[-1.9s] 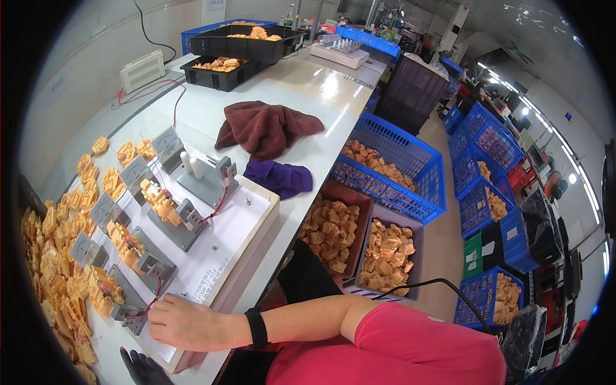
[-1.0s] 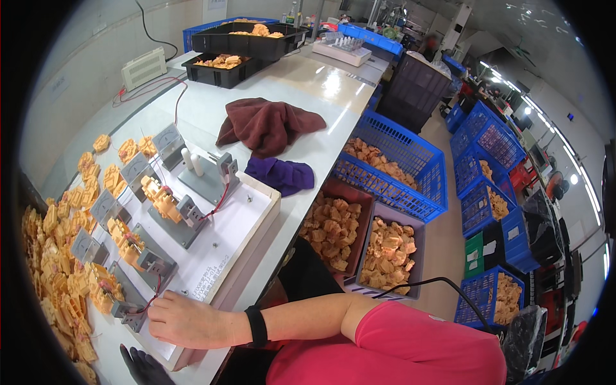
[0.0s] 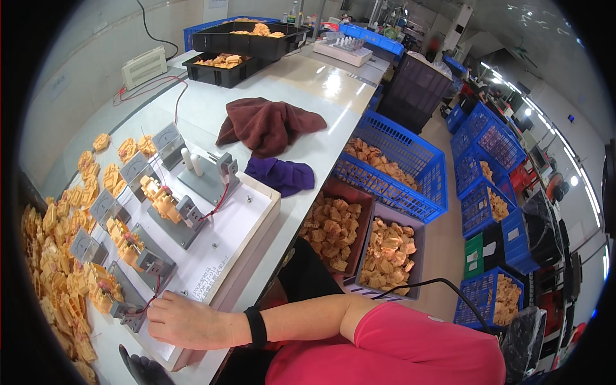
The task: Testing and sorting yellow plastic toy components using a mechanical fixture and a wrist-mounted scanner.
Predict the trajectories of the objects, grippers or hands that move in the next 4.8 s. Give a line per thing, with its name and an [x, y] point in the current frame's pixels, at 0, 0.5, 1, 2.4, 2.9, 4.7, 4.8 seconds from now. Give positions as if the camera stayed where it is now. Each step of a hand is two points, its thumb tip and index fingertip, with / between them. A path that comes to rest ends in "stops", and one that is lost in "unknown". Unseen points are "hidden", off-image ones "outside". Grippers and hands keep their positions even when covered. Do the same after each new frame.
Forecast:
left hand: [130, 360]/[119, 344] [130, 360]/[119, 345] [133, 363]/[119, 347] [135, 358]/[129, 341] [130, 378]/[120, 363] [172, 338]/[161, 331] [172, 338]/[161, 330]
right hand: [162, 338]/[164, 332] [162, 338]/[164, 332] [161, 337]/[163, 332] [169, 331]/[164, 328] [199, 280]/[191, 276] [223, 238]/[224, 233] [224, 238]/[224, 234]

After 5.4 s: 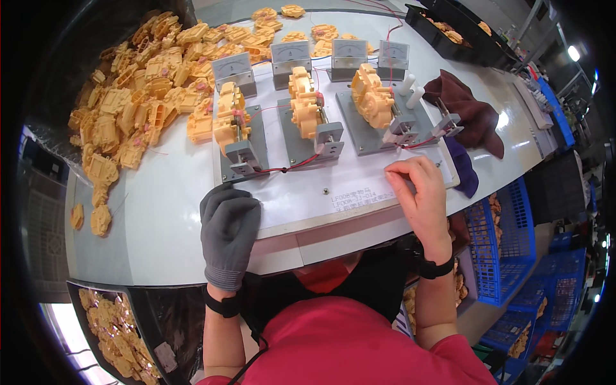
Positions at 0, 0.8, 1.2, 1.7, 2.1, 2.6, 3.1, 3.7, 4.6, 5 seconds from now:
left hand: [253, 213]/[251, 204] [237, 209]/[235, 202] [232, 203]/[226, 187] [232, 200]/[225, 184] [220, 199]/[216, 186] [256, 213]/[250, 202] [259, 213]/[252, 203] stops
right hand: [391, 176]/[394, 173] [367, 183]/[374, 175] [246, 202]/[250, 191] [241, 197]/[246, 168] [231, 208]/[234, 170] [262, 203]/[266, 159] [264, 203]/[267, 158] [265, 203]/[268, 157] stops

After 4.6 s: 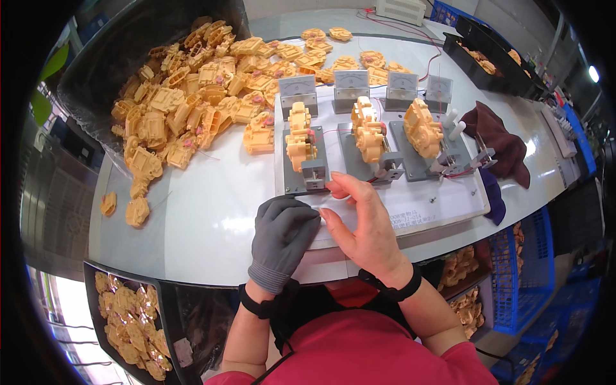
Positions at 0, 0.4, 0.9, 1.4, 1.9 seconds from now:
left hand: [314, 225]/[311, 214] [314, 224]/[312, 213] [310, 216]/[307, 206] [261, 121]/[260, 117] [321, 130]/[297, 116]
right hand: [325, 214]/[336, 176] [328, 213]/[337, 174] [316, 211]/[324, 169] [313, 209]/[322, 169] [305, 215]/[306, 177]

